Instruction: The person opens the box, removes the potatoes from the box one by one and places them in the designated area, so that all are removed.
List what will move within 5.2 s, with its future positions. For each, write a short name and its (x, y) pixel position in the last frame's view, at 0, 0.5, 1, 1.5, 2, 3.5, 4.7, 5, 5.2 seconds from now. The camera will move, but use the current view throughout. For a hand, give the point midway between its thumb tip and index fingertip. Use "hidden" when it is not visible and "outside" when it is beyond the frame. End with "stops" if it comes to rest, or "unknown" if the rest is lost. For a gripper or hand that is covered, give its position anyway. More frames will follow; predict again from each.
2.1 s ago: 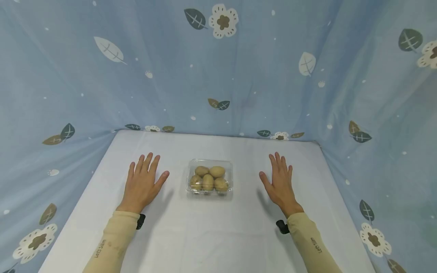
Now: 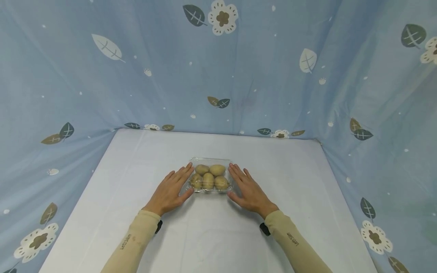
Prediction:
clear plastic clamshell box: (210, 175) (210, 174) (210, 173) (210, 171) (211, 168) stops
left hand: (191, 180) (191, 179) (191, 174) (189, 161) (188, 149) (192, 151) (191, 180) stops
right hand: (227, 182) (227, 178) (229, 172) (231, 161) (234, 150) (228, 150) (223, 162) (218, 165) (215, 167)

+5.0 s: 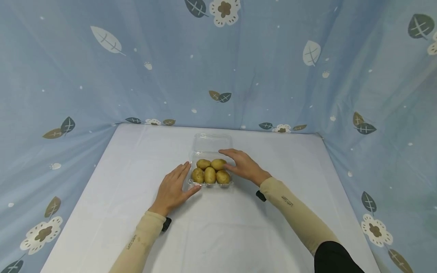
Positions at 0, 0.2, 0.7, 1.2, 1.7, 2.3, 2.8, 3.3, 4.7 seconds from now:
yellow potato: (218, 165) (218, 165) (219, 164) (218, 165) (218, 165) (218, 164) (218, 164) (219, 163) (255, 152)
right hand: (219, 160) (216, 162) (214, 165) (213, 166) (214, 166) (212, 167) (213, 166) (213, 165) (250, 153)

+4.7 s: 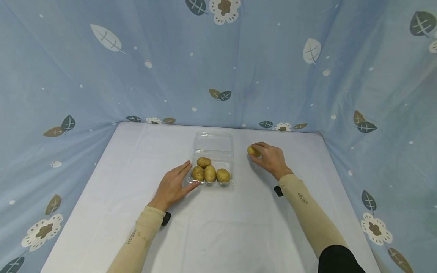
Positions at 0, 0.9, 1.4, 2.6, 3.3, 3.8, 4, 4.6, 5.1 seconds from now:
right hand: (250, 152) (248, 156) (247, 156) (228, 156) (214, 171) (215, 176) stops

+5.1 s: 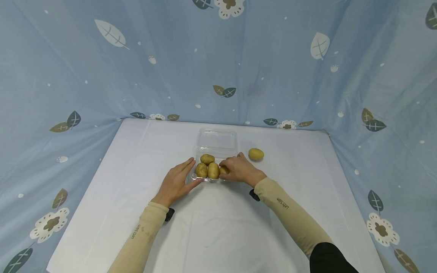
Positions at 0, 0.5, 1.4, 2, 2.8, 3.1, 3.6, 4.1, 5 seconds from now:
yellow potato: (225, 171) (226, 170) (227, 160) (243, 154) (273, 153) (274, 154) (273, 156) (273, 155) hidden
right hand: (218, 173) (218, 172) (220, 162) (238, 154) (268, 153) (270, 154) (268, 155) (268, 154) (263, 146)

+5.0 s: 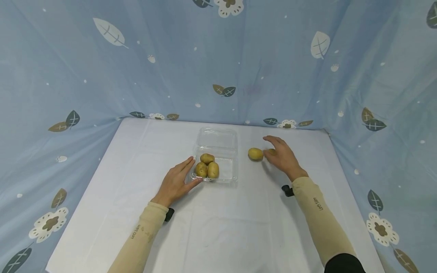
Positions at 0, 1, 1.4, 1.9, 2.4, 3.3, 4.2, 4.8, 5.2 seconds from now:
yellow potato: (213, 170) (213, 170) (213, 170) (212, 171) (213, 171) (215, 171) (219, 161) (231, 154) (243, 152)
right hand: (263, 145) (217, 163) (212, 169) (210, 174) (210, 174) (212, 174) (216, 164) (227, 156) (239, 154)

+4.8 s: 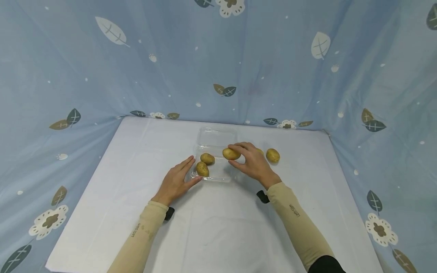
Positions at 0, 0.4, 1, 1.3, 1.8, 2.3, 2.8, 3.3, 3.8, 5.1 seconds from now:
yellow potato: (231, 153) (243, 152) (262, 151) (273, 151) (290, 152) (291, 155) (289, 157) (289, 157) (289, 157) (293, 158)
right hand: (228, 155) (239, 154) (259, 151) (270, 151) (287, 152) (289, 155) (288, 156) (288, 156) (288, 156) (257, 138)

